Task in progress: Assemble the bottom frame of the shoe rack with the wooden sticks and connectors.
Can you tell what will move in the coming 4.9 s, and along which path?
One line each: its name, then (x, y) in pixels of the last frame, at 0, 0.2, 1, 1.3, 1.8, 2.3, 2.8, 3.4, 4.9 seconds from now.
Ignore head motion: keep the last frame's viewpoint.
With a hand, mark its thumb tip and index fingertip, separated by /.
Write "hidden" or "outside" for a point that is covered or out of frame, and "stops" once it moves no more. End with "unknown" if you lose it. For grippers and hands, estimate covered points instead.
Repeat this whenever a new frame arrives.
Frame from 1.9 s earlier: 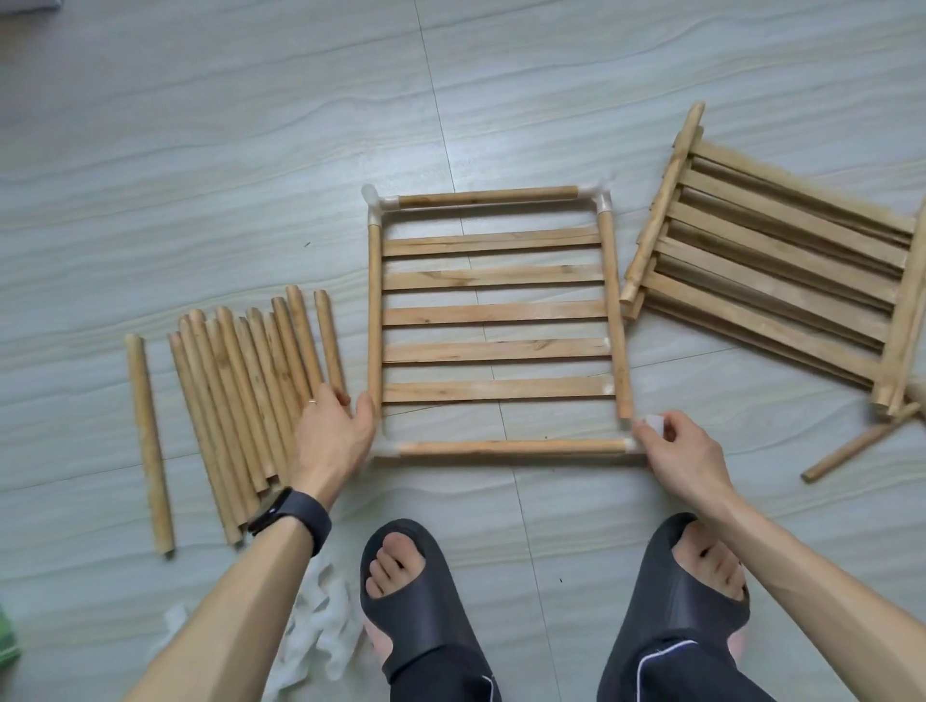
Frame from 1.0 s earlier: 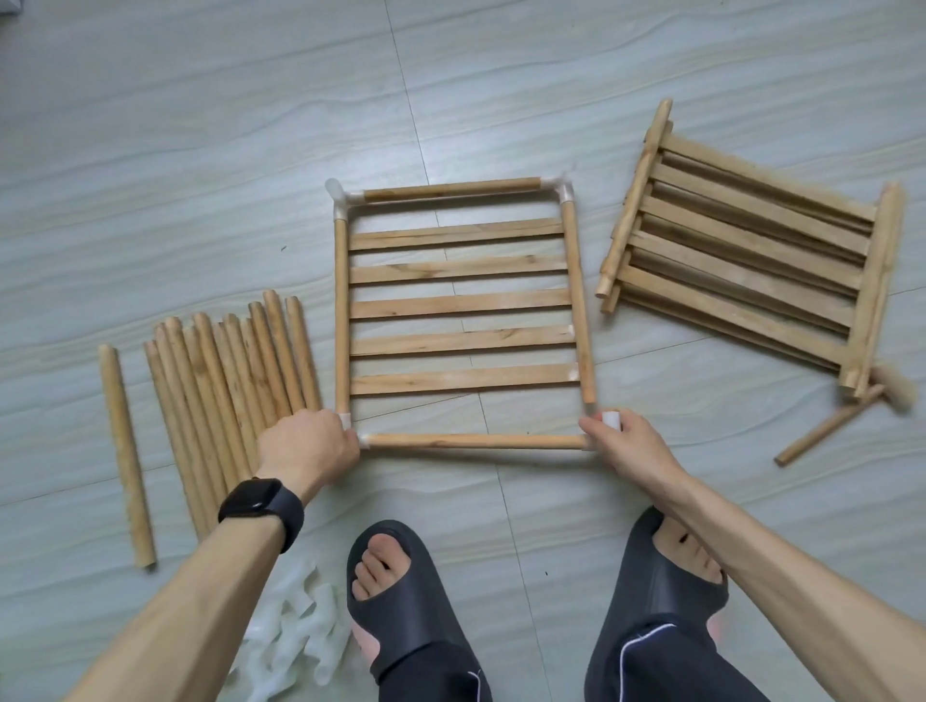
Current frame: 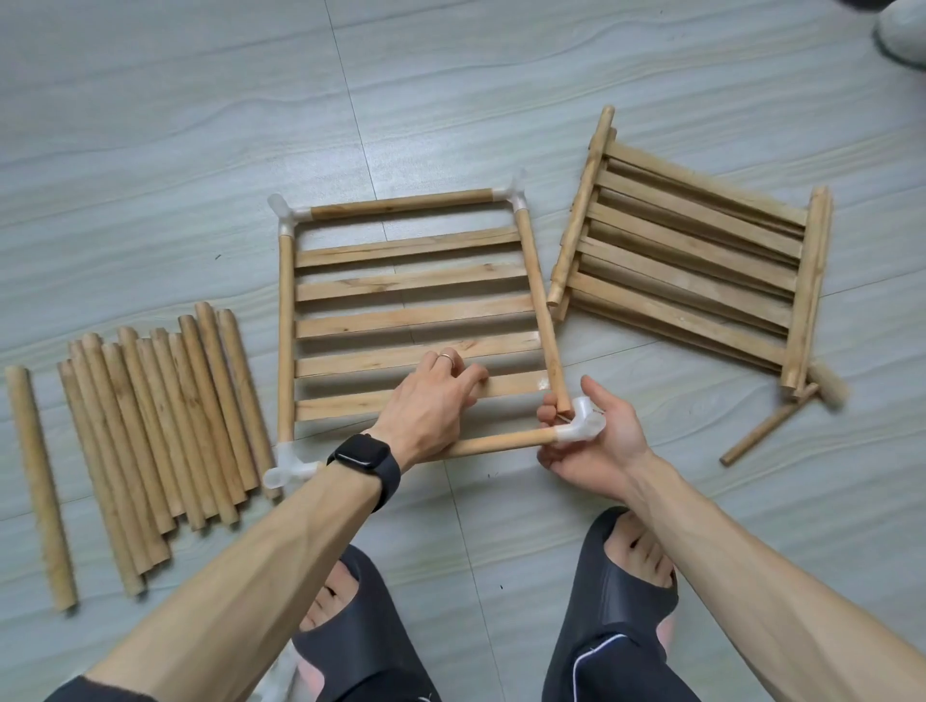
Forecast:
slatted wooden frame with white corner connectors: (415, 323) (416, 320) (436, 306) (435, 308) (429, 288) (435, 296) (433, 298) (432, 316) (313, 180)
left hand: (470, 389)/(480, 372) (469, 388)/(480, 372) (477, 374)/(493, 361) (491, 385)/(490, 362) (505, 352)/(493, 338) (507, 360)/(490, 362) (515, 363)/(492, 365) (512, 381)/(494, 387) (456, 178)/(442, 196)
right hand: (574, 380)/(546, 400) (564, 383)/(546, 396) (579, 363)/(578, 393) (582, 365)/(569, 396) (590, 353)/(591, 379) (582, 352)/(596, 394) (591, 348)/(604, 395) (569, 370)/(595, 402) (455, 352)/(527, 345)

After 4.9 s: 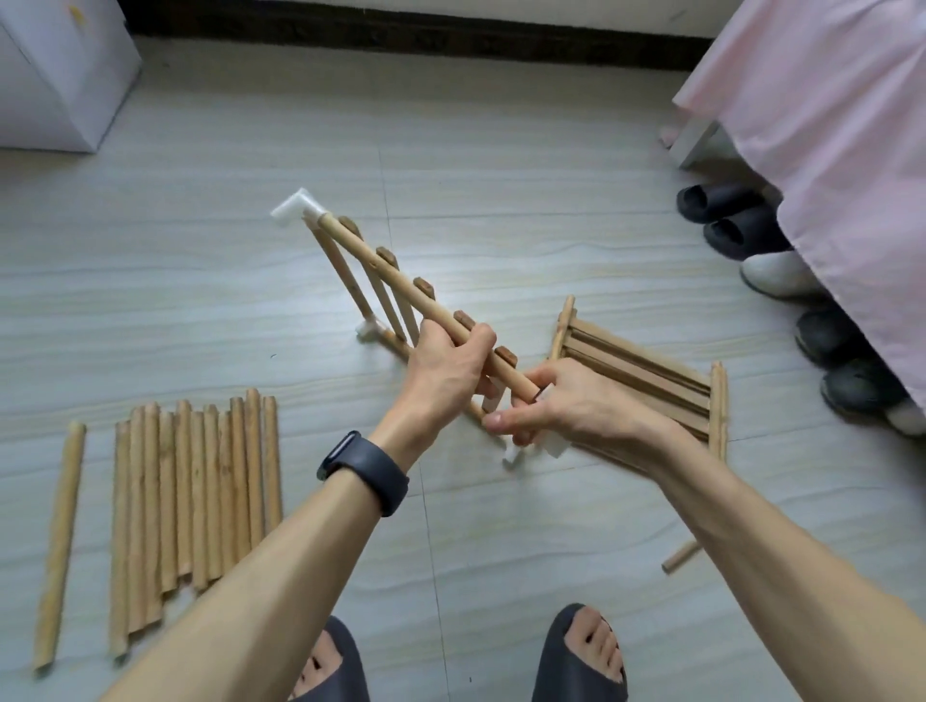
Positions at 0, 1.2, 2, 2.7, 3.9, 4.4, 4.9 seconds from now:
slatted wooden frame with white corner connectors: (415, 326) (438, 327) (438, 321) (446, 319) (425, 344) (425, 344) (436, 343)
left hand: (487, 333)/(478, 342) (498, 319)/(486, 326) (475, 247)/(435, 256) (477, 271)/(471, 214) (448, 293)/(427, 259) (454, 288)/(437, 247) (464, 280)/(447, 229)
right hand: (482, 425)/(520, 427) (454, 426)/(499, 424) (481, 430)/(503, 437) (473, 407)/(510, 422) (467, 426)/(504, 453) (472, 405)/(512, 443) (546, 335)/(507, 414)

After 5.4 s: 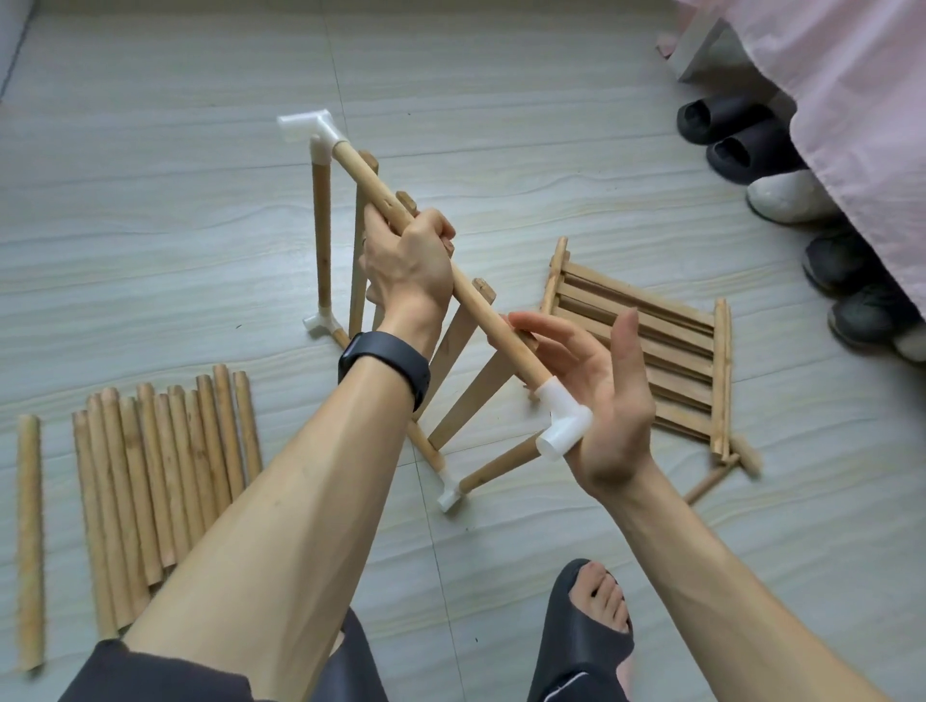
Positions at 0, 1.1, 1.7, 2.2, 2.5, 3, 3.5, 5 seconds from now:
slatted wooden frame with white corner connectors: (420, 311) (426, 372) (390, 376) (401, 382) (398, 381) (400, 378) (396, 356) (402, 362)
left hand: (446, 229)/(426, 196) (424, 488)/(420, 405) (385, 484)/(382, 414) (305, 499)/(316, 445) (301, 493)/(312, 448) (297, 420)/(272, 419) (234, 409)/(273, 395) (250, 427)/(278, 406)
right hand: (623, 312)/(512, 322) (561, 422)/(542, 414) (499, 474)/(481, 412) (517, 467)/(501, 437) (514, 465)/(499, 437) (512, 472)/(499, 402) (541, 379)/(509, 375) (534, 393)/(514, 391)

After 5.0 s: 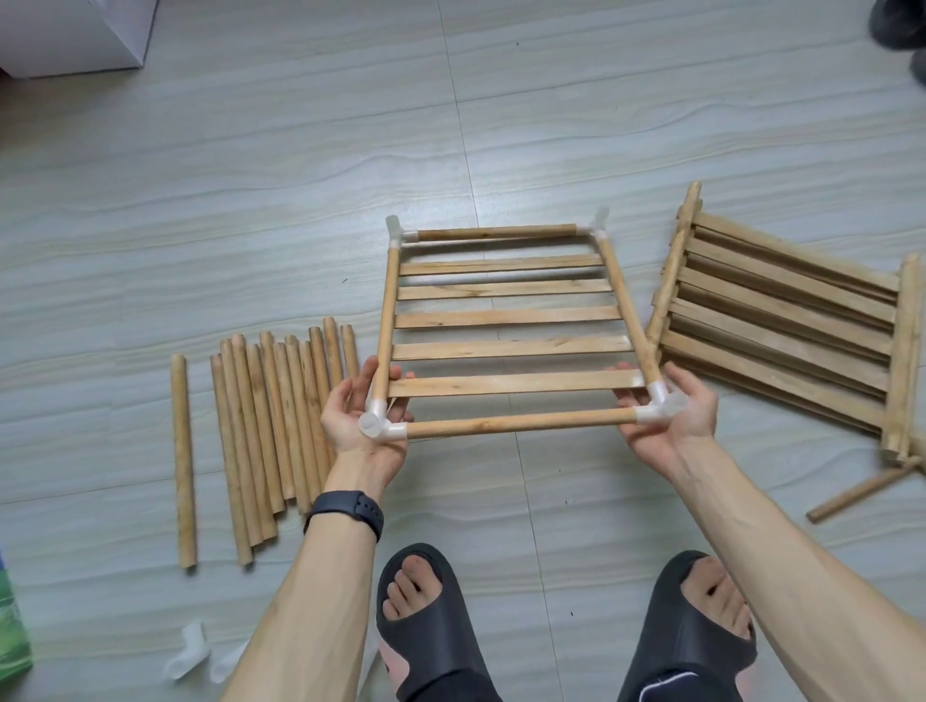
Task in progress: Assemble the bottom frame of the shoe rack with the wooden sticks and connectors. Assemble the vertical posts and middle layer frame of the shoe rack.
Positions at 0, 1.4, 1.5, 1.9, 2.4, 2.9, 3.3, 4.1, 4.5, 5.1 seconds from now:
slatted wooden frame with white corner connectors: (509, 323) (661, 443) (637, 450) (597, 433) (633, 477) (558, 517) (502, 425) (516, 377) (513, 377) (524, 404)
round wooden stick: (350, 355) (350, 355) (350, 355) (350, 355) (350, 355) (350, 355) (350, 355) (350, 355) (350, 355) (375, 355)
left hand: (359, 380)/(385, 362) (468, 373)/(445, 347) (466, 372)/(447, 346) (464, 365)/(446, 344) (451, 411)/(436, 379) (393, 460)/(413, 421) (327, 480)/(340, 426) (398, 471)/(392, 432) (374, 427)/(359, 420) (388, 402)/(380, 395)
right hand: (657, 365)/(631, 361) (452, 243)/(484, 237) (343, 227)/(384, 207) (349, 238)/(394, 261) (460, 178)/(484, 234) (728, 544)/(759, 543) (634, 472)/(621, 471) (631, 416)/(629, 376) (576, 421)/(586, 372) (539, 491)/(529, 447)

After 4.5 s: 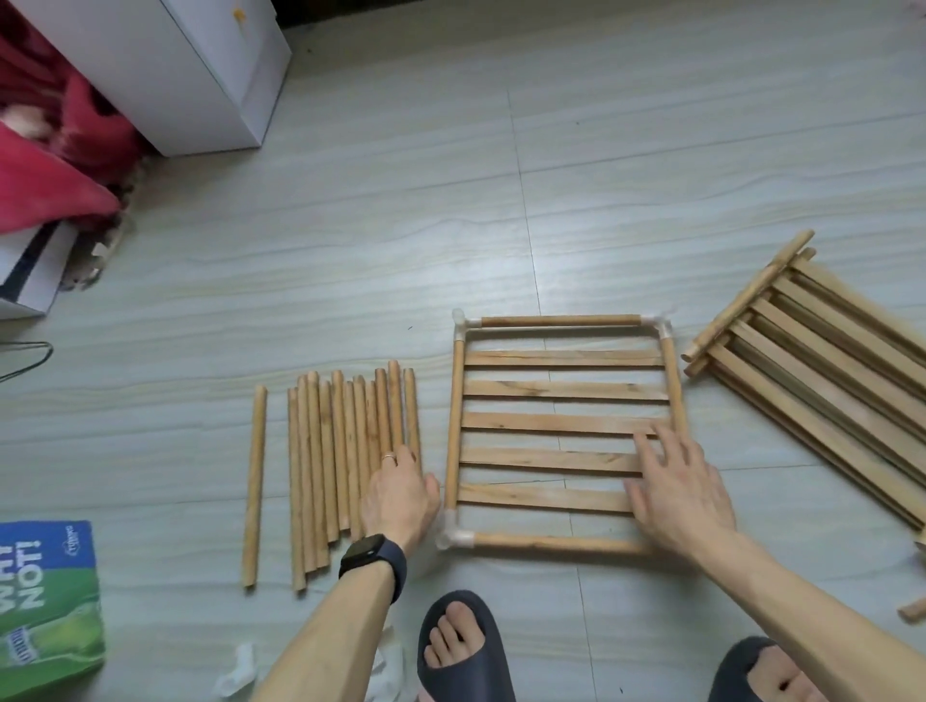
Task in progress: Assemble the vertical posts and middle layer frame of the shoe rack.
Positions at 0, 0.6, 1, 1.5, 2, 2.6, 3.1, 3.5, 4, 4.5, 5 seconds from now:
slatted wooden frame with white corner connectors: (564, 428) (575, 457) (573, 458) (575, 428) (556, 396) stops
round wooden stick: (414, 420) (432, 398) (546, 394) (549, 432) (801, 451) (811, 514) (777, 505) (778, 510) (789, 488) stops
round wooden stick: (396, 410) (396, 410) (396, 410) (396, 410) (396, 410) (396, 410) (396, 410) (396, 410) (396, 410) (423, 422) (520, 436)
left hand: (428, 467)/(414, 459) (443, 443)/(436, 436) (512, 447)/(517, 425) (471, 466)/(456, 473) (591, 492)/(567, 438) (578, 501)/(564, 453) (578, 500)/(563, 451) (541, 469)/(534, 434) (408, 505)/(394, 495) (428, 491)/(422, 490) (454, 492)/(461, 480)
right hand: (629, 479)/(640, 430) (588, 548)/(578, 502) (551, 345)/(560, 365) (557, 415)/(570, 428) (869, 424)/(859, 445) (852, 508)/(854, 521) (796, 488)/(812, 499) (800, 501)/(809, 517) (566, 531)/(563, 488) (548, 547)/(548, 486) (577, 385)/(576, 386)

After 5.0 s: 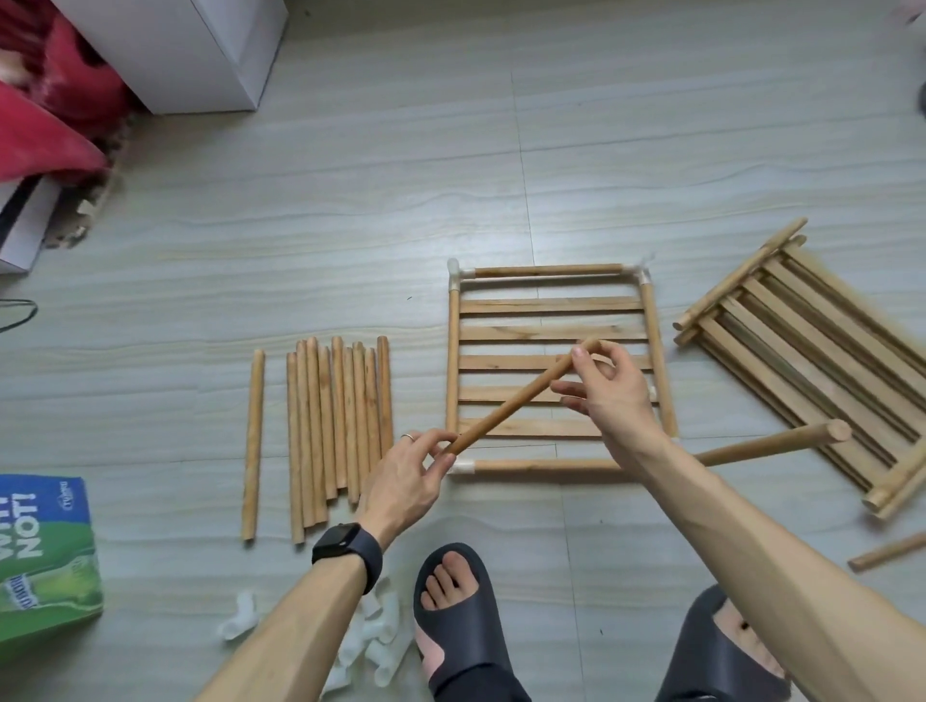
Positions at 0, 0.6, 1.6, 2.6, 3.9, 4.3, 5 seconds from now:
slatted wooden frame with white corner connectors: (556, 366) (556, 366) (555, 367) (561, 366) (572, 371) (574, 372) (574, 325)
round wooden stick: (767, 444) (767, 444) (767, 444) (767, 444) (746, 465) (752, 471) (660, 414)
round wooden stick: (518, 400) (519, 391) (490, 432) (433, 438) (439, 458) (433, 456) (409, 324)
left hand: (454, 450)/(461, 439) (435, 402)/(430, 373) (442, 473)/(445, 459) (459, 358)/(477, 379) (448, 390)/(461, 425) (446, 388)/(448, 423) (399, 239)/(384, 251)
right hand: (576, 350)/(575, 351) (598, 395)/(595, 392) (516, 410)/(507, 398) (512, 482)/(512, 448) (731, 360)/(738, 415) (759, 365)/(787, 427) (680, 310)/(643, 336)

